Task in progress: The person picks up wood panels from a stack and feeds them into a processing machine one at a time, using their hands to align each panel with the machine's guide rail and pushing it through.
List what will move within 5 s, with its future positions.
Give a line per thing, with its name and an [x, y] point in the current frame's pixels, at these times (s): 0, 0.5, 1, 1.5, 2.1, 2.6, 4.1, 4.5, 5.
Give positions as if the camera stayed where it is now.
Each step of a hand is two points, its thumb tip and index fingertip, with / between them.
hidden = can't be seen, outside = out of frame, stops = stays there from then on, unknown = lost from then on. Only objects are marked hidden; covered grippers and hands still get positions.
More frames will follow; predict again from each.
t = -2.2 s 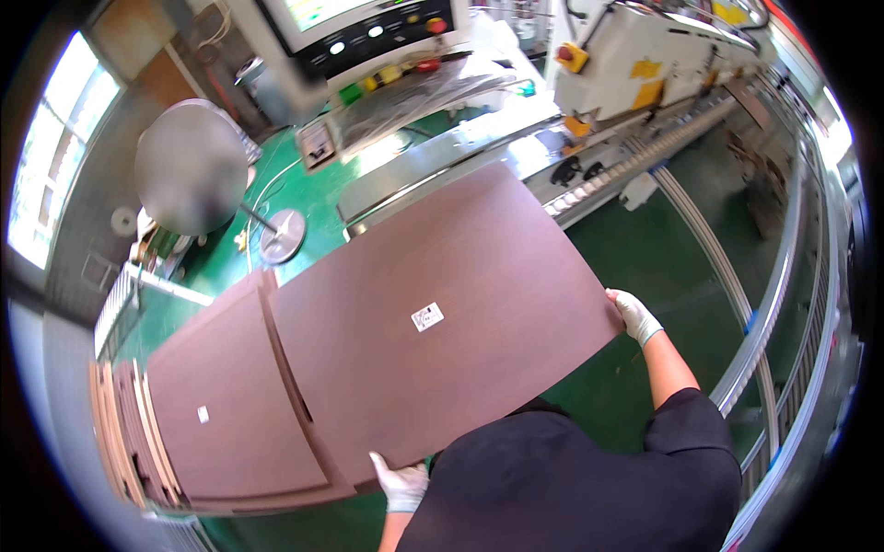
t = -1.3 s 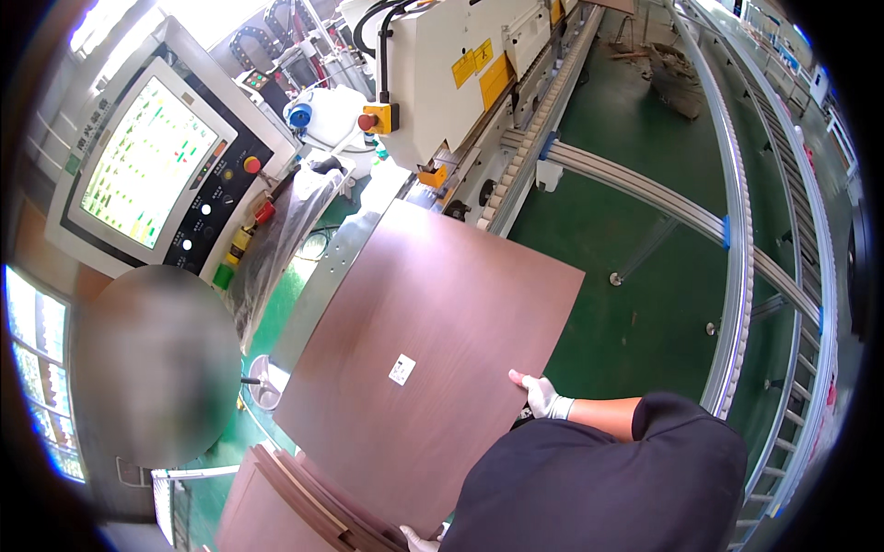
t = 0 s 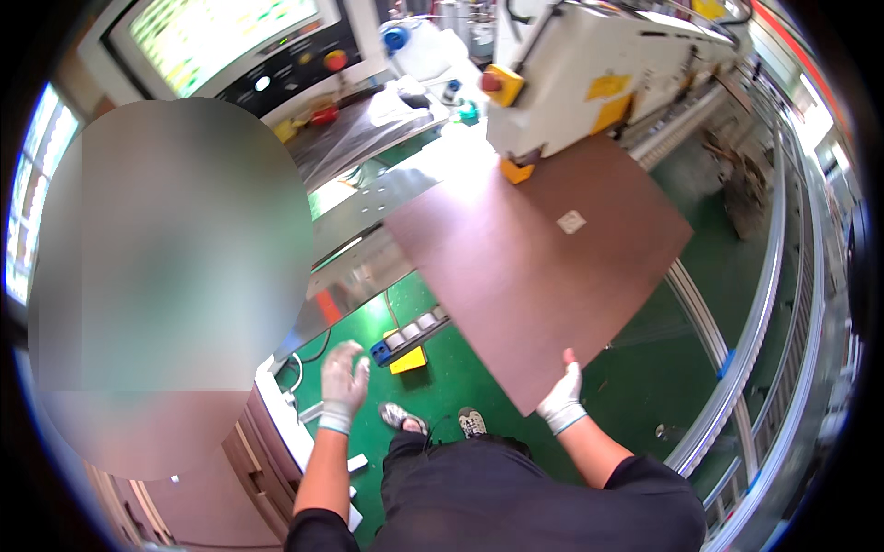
wide brown wood panel with white label: [548, 253] [615, 216] [620, 164] stops
wide brown wood panel with white label: [191, 505] [191, 505] [191, 505] [191, 505] [185, 497] outside [267, 517] [281, 525] [339, 468]
left hand: [365, 363]/[358, 349] [337, 334]/[308, 300] [338, 337]/[312, 307] [315, 331]/[302, 315] [288, 532]/outside [297, 540]/[299, 534] outside outside/[273, 546] [289, 537]/[291, 528]
right hand: [569, 347]/[539, 343] [636, 310]/[629, 307] [434, 308]/[442, 309] [432, 304]/[440, 305] [431, 289]/[441, 287] [339, 484]/[340, 477] [450, 461]/[457, 460] [540, 390]/[536, 384] [524, 406]/[501, 399]

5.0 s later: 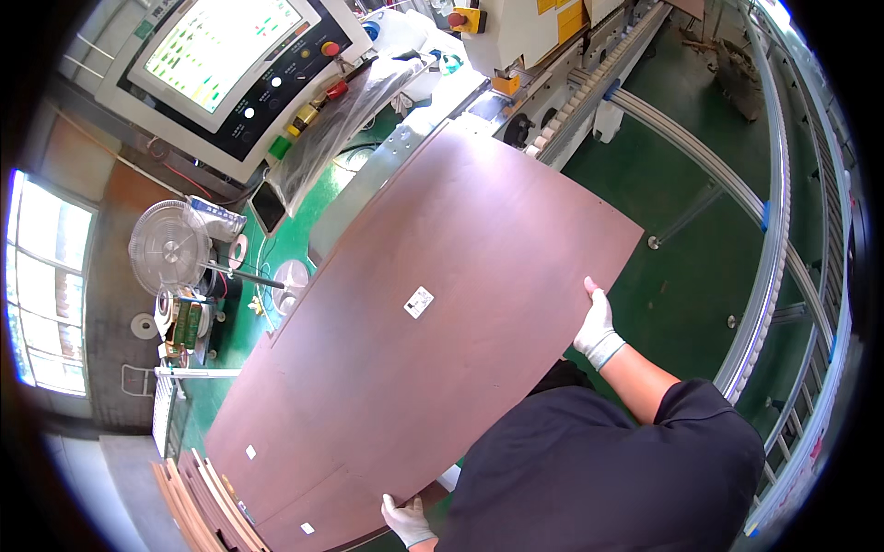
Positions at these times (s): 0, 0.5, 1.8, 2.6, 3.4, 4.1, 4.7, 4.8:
wide brown wood panel with white label: [421, 315] [467, 243] [563, 148] [654, 4] stops
narrow brown wood panel with white label: [311, 524] [311, 524] [311, 524] [311, 524] [343, 515] [396, 476] [428, 381] [430, 358]
left hand: [385, 498]/[387, 490] [421, 474]/[419, 468] [484, 403]/[480, 399] [430, 549]/[433, 534] [435, 483]/[454, 474] [384, 520]/[383, 506] [340, 467]/[358, 440] [340, 444]/[356, 423]
right hand: [587, 276]/[565, 279] [616, 240]/[594, 247] [603, 230]/[591, 232] [642, 196]/[626, 200] [457, 431]/[460, 431] [494, 383]/[499, 374] [527, 290]/[535, 303] [540, 274]/[543, 289]

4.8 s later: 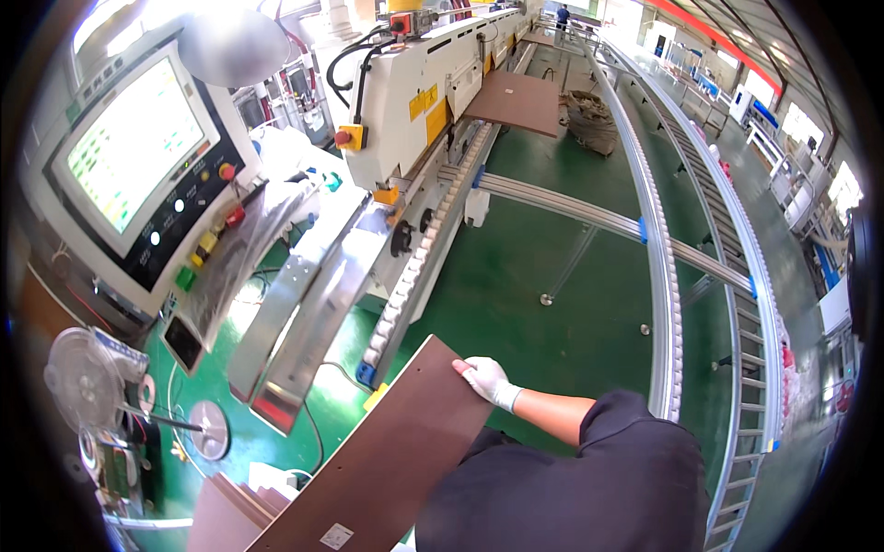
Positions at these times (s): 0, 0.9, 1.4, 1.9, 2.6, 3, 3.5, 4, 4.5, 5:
narrow brown wood panel with white label: [380, 469] [323, 382] [313, 369] [311, 341] [327, 293] [349, 285] [373, 217] [392, 189] [410, 163] [447, 146]
left hand: outside/[334, 550] [288, 494]/[299, 480] [288, 520]/[289, 504] [277, 488]/[284, 471] [303, 434]/[335, 426] [342, 393]/[355, 401] [306, 370]/[284, 356] [308, 346]/[285, 336] [306, 343]/[284, 333] [320, 375]/[303, 366]
right hand: [455, 362]/[462, 374] [373, 291]/[381, 285] [374, 310]/[377, 288] [353, 302]/[362, 276] [399, 230]/[402, 222] [411, 214]/[432, 202] [377, 261]/[395, 239] [375, 263]/[387, 241] [372, 264]/[383, 242] [372, 343]/[373, 337]

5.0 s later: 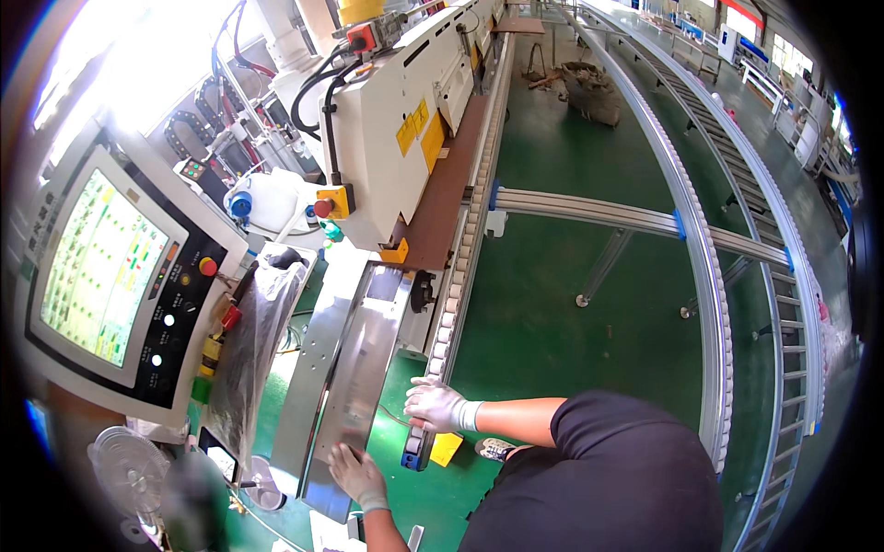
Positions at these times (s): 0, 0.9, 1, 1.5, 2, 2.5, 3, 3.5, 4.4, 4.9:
wide brown wood panel with colorful stickers: outside outside outside outside outside outside [396, 549] [403, 524] [409, 479] [403, 467]
left hand: [364, 454]/[345, 447] outside outside outside outside outside outside outside outside outside
right hand: [412, 422]/[412, 413] [416, 502]/[412, 499] [416, 535]/[415, 532] outside outside outside [501, 475]/[505, 474] [511, 450]/[511, 444] [522, 361]/[531, 345] [506, 415]/[498, 416]

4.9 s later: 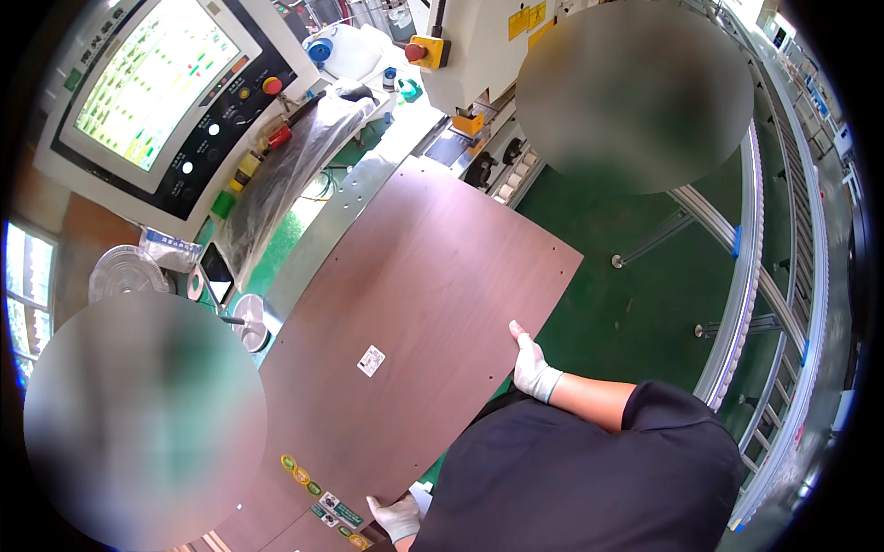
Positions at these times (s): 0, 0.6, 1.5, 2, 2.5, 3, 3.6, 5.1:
wide brown wood panel with colorful stickers: [394, 338] [479, 232] [515, 174] [526, 170] [568, 124] outside stops
narrow brown wood panel with colorful stickers: [315, 533] [315, 533] [315, 533] [315, 533] [315, 533] [315, 533] [314, 546] [325, 408]
left hand: [366, 494]/[375, 477] [431, 423]/[443, 417] [391, 325]/[372, 319] [433, 281]/[407, 272] [438, 269]/[419, 268] [381, 404]/[364, 402] [375, 530]/[381, 529] [315, 469]/[320, 452]
right hand: [512, 325]/[503, 325] [569, 242]/[558, 240] [556, 251]/[545, 258] [580, 233]/[550, 239] [602, 181]/[584, 186] [505, 338]/[504, 338] [451, 350]/[452, 348] [408, 303]/[409, 305]

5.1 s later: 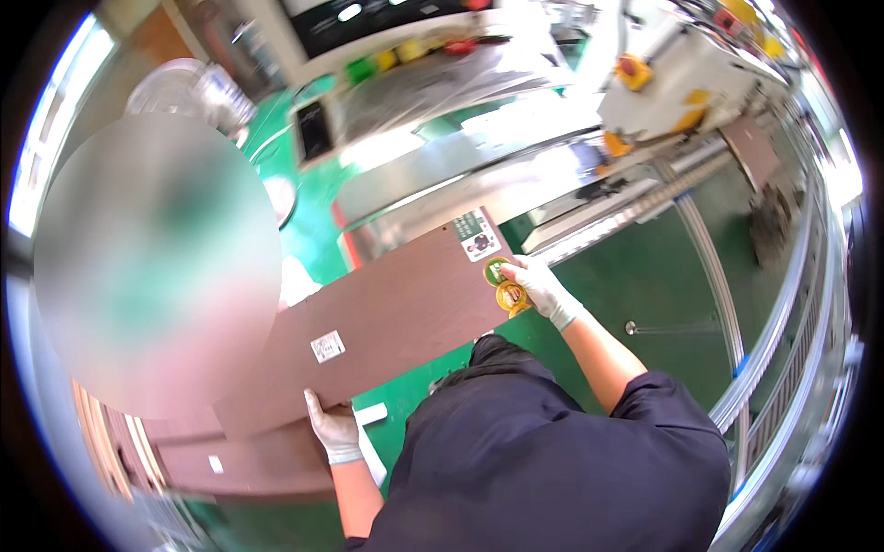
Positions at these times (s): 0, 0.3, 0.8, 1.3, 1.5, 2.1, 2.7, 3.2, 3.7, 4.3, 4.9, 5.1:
narrow brown wood panel with colorful stickers: [362, 331] [488, 231] [512, 206] [486, 210] [485, 207] [567, 145] [584, 122] [612, 139] [641, 159] [641, 159] [641, 159] hidden
wide brown wood panel with white label: [204, 362] [204, 362] [204, 362] [204, 362] [204, 362] [204, 362] [204, 362] [204, 362] [204, 362] [206, 378] stops
left hand: [304, 390]/[317, 374] [368, 317]/[382, 307] [410, 286]/[430, 297] [328, 353]/[302, 305] [340, 354]/[307, 299] [450, 301]/[412, 253] [472, 243]/[457, 209] [472, 237]/[460, 206] [432, 305]/[425, 297] [312, 390]/[282, 376] [329, 408]/[294, 394] [318, 422]/[291, 413]
right hand: [501, 267]/[495, 270] [563, 208]/[550, 212] [540, 217]/[532, 213] [546, 221]/[539, 224] [553, 224]/[547, 233] [630, 189]/[627, 191] [608, 201]/[608, 223] [617, 193]/[619, 210] [596, 201]/[585, 195] [455, 271]/[457, 262] [436, 276]/[438, 270] [375, 329]/[379, 323]

